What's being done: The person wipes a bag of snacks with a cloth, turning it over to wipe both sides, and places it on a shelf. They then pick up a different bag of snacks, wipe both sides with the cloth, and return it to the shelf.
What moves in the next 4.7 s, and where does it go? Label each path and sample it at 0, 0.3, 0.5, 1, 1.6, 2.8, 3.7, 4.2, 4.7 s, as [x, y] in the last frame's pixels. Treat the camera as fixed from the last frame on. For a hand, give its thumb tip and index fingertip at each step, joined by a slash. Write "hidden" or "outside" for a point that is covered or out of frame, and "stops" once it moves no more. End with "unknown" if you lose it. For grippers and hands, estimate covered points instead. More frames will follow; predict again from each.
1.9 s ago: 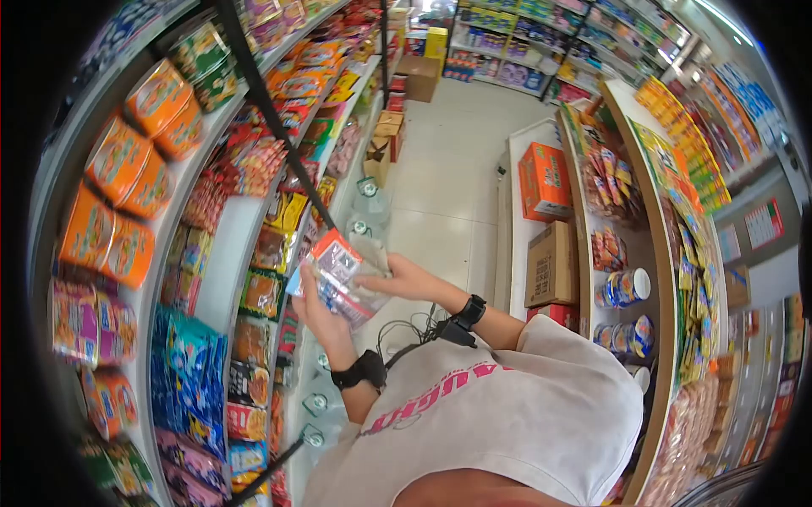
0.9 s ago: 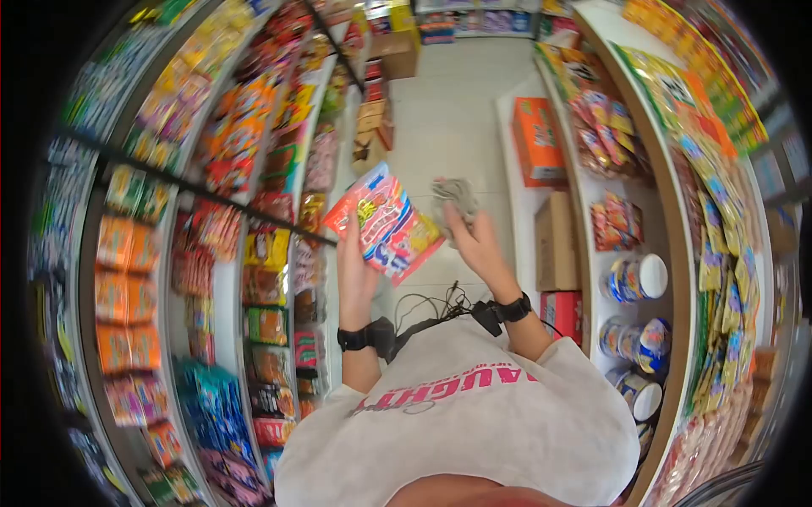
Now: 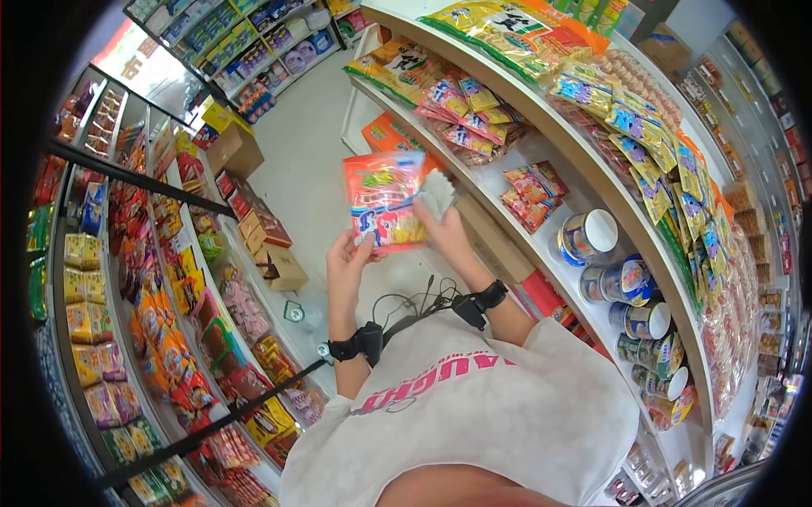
grey cloth: [436, 194] [404, 162] [407, 151] [437, 115] [500, 114] [506, 129] [518, 89] [546, 106] [332, 167]
pink-orange snack bag with blue corner: [386, 200] [345, 180] [351, 162] [404, 91] [443, 83] [457, 81] [457, 81] [457, 81] hidden
yellow snack bag: [477, 93] [477, 93] [477, 93] [477, 93] [477, 93] [478, 120] [529, 57] [546, 40] hidden
left hand: [371, 236]/[372, 230] [328, 206]/[336, 199] [329, 183]/[340, 179] [376, 112]/[380, 113] [421, 94]/[418, 93] [426, 95]/[415, 85] [495, 84]/[503, 68] [471, 59]/[476, 53] [315, 191]/[316, 188]
right hand: [415, 204]/[415, 199] [379, 165]/[384, 157] [385, 152]/[389, 146] [420, 119]/[425, 117] [491, 108]/[496, 112] [492, 129]/[497, 131] [521, 109]/[533, 61] [546, 102]/[560, 85] [324, 167]/[325, 162]

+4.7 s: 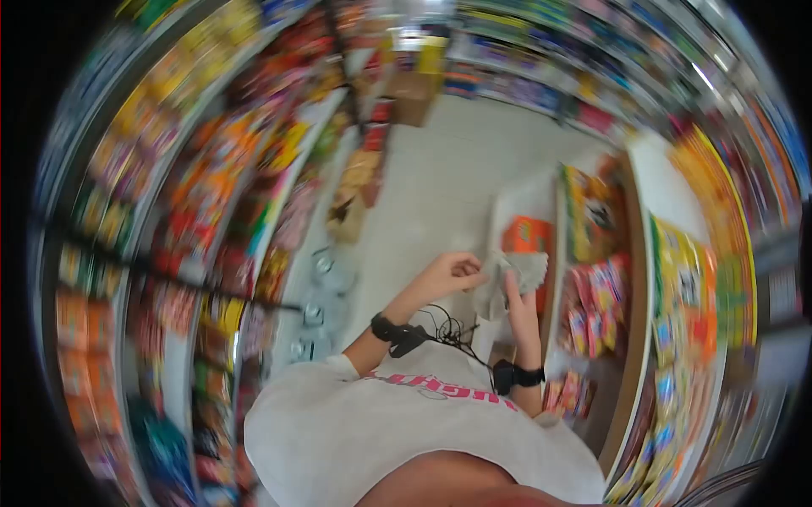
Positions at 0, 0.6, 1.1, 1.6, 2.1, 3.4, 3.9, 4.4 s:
grey cloth: [510, 279] [406, 305] [323, 397] [235, 459] [208, 444] [151, 366] [170, 419] [173, 413]
red snack bag with striped edge: hidden hidden [174, 307] [174, 307] [174, 307] [163, 381] [173, 408] [194, 421]
left hand: [483, 281]/[482, 274] [381, 321]/[377, 320] [317, 414]/[316, 413] [229, 472]/[232, 467] [201, 457]/[205, 454] [146, 385]/[146, 376] [154, 425]/[155, 418] [166, 445]/[164, 438]
right hand: [508, 276]/[507, 264] [417, 303]/[415, 288] [321, 394]/[316, 376] [232, 463]/[232, 450] [204, 442]/[207, 432] [151, 367]/[154, 358] [163, 417]/[163, 405] [172, 416]/[173, 411]

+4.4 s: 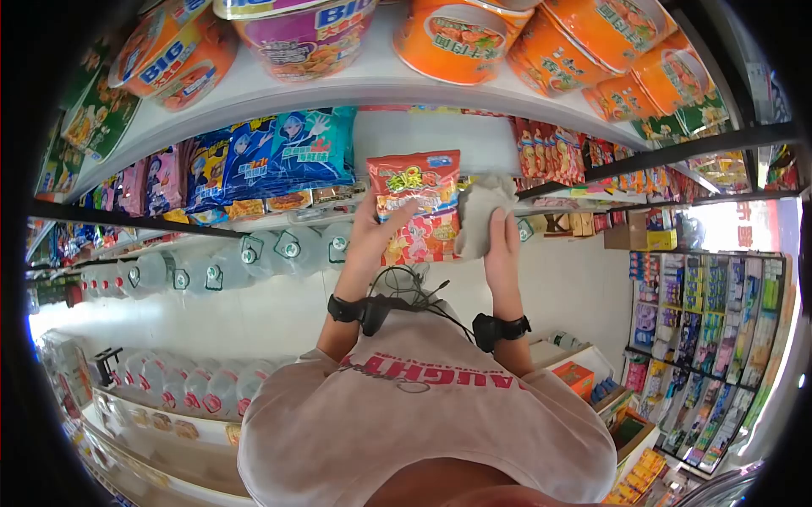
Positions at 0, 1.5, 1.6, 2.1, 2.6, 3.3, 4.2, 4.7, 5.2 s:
grey cloth: [483, 213] [562, 289] [566, 256] [549, 255] [570, 270] [583, 269] [562, 290] [594, 294] [611, 312]
red snack bag with striped edge: [415, 207] [529, 223] [497, 259] [498, 201] [518, 231] [522, 220] [523, 205] [533, 241] [576, 266]
left hand: [414, 204]/[405, 181] [528, 237]/[528, 214] [544, 243]/[543, 231] [522, 212]/[545, 209] [566, 255]/[558, 232] [558, 239]/[551, 215] [562, 245]/[552, 230] [570, 248]/[562, 239] [592, 307]/[592, 287]
right hand: [485, 216]/[477, 204] [570, 285]/[583, 256] [573, 257]/[583, 235] [557, 261]/[575, 230] [582, 270]/[568, 256] [596, 273]/[582, 255] [557, 301]/[579, 273] [586, 298]/[592, 276] [618, 312]/[607, 300]

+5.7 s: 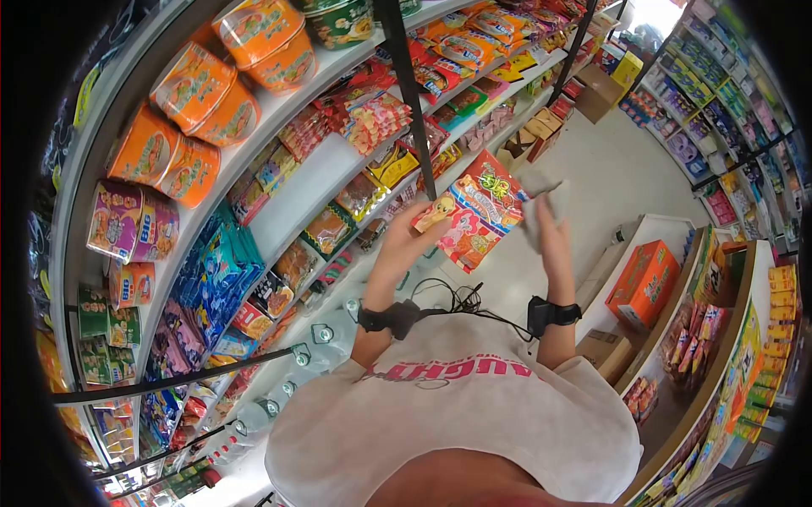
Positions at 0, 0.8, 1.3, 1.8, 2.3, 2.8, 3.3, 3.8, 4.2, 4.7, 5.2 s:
grey cloth: [543, 205] [633, 357] [628, 429] [630, 414] [612, 400] [538, 296] [431, 211] [386, 94] [394, 108] [432, 135] [423, 255]
red snack bag with striped edge: [473, 210] [547, 278] [624, 379] [641, 398] [641, 398] [641, 398] hidden hidden hidden hidden hidden
red snack bag with striped edge: [377, 120] [377, 120] [377, 120] [377, 120] [377, 120] [377, 120] [377, 120] [357, 113] [367, 110] [361, 145] [388, 238]
left hand: [448, 224]/[445, 207] [537, 304]/[541, 289] [639, 397]/[637, 385] [644, 416]/[640, 410] [588, 302]/[586, 300] [440, 244]/[452, 244] [352, 211]/[364, 208] [366, 127]/[366, 128] [374, 121]/[371, 121] [345, 172]/[342, 173] [356, 295]/[328, 278]
right hand: [545, 197]/[539, 190] [630, 358]/[631, 345] [631, 423]/[626, 412] [640, 411]/[639, 406] [620, 397]/[619, 391] [543, 289]/[536, 283] [424, 209]/[423, 210] [392, 109]/[392, 90] [404, 120]/[402, 101] [439, 122]/[428, 126] [406, 261]/[407, 246]

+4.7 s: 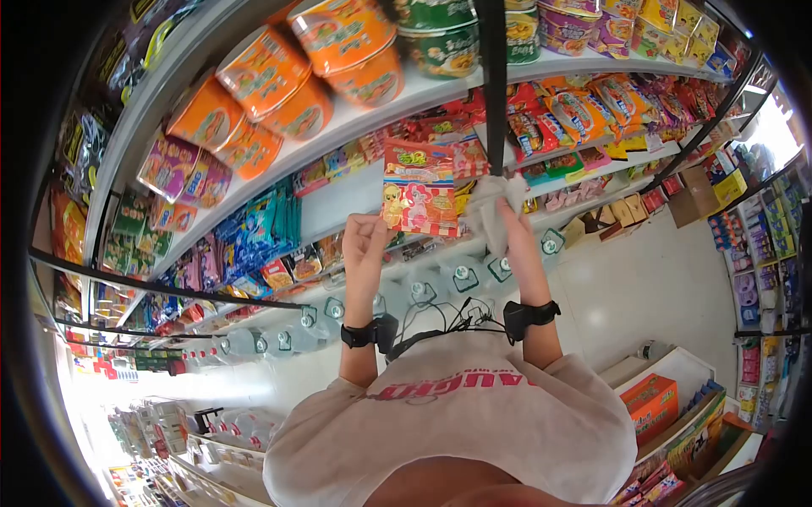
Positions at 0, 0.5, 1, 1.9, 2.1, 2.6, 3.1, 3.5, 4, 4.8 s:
grey cloth: [492, 209] [423, 327] [413, 407] [466, 404] [451, 436] [429, 462] [447, 438] [464, 429] [447, 484] outside
red snack bag with striped edge: [420, 188] [409, 284] [413, 343] [412, 391] [394, 399] [388, 414] [401, 414] [409, 424] [413, 445] [412, 482]
left hand: [382, 223]/[380, 222] [351, 330]/[333, 304] [381, 369]/[396, 358] [374, 424]/[401, 404] [350, 429]/[373, 411] [344, 432]/[361, 421] [352, 432]/[371, 421] [366, 443]/[385, 431] [371, 470]/[391, 459] outside
right hand: [504, 201]/[495, 196] [404, 326]/[415, 310] [415, 416]/[420, 395] [468, 406]/[465, 385] [428, 443]/[430, 425] [406, 460]/[412, 453] [444, 437]/[443, 430] [477, 433]/[471, 415] [441, 488]/[434, 473] outside

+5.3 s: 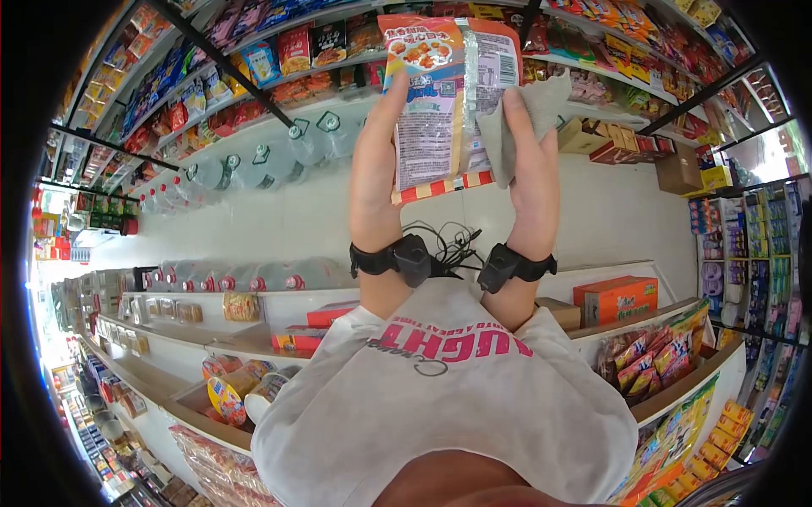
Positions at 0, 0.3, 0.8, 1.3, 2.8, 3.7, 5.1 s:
grey cloth: [523, 124] [509, 135] [512, 133] [518, 136] [525, 143] stops
red snack bag with striped edge: [449, 106] [435, 122] [437, 122] [447, 120] [454, 125] stops
left hand: [389, 78]/[425, 70] [371, 96]/[416, 80] [377, 93]/[418, 78] [386, 93]/[426, 79] [390, 98]/[435, 80] [391, 101]/[437, 81] unknown
right hand: [513, 92]/[496, 92] [501, 104]/[488, 95] [491, 104]/[488, 95] [501, 110]/[495, 98] [510, 116]/[503, 101] [518, 111]/[500, 107] [518, 113]/[500, 108]

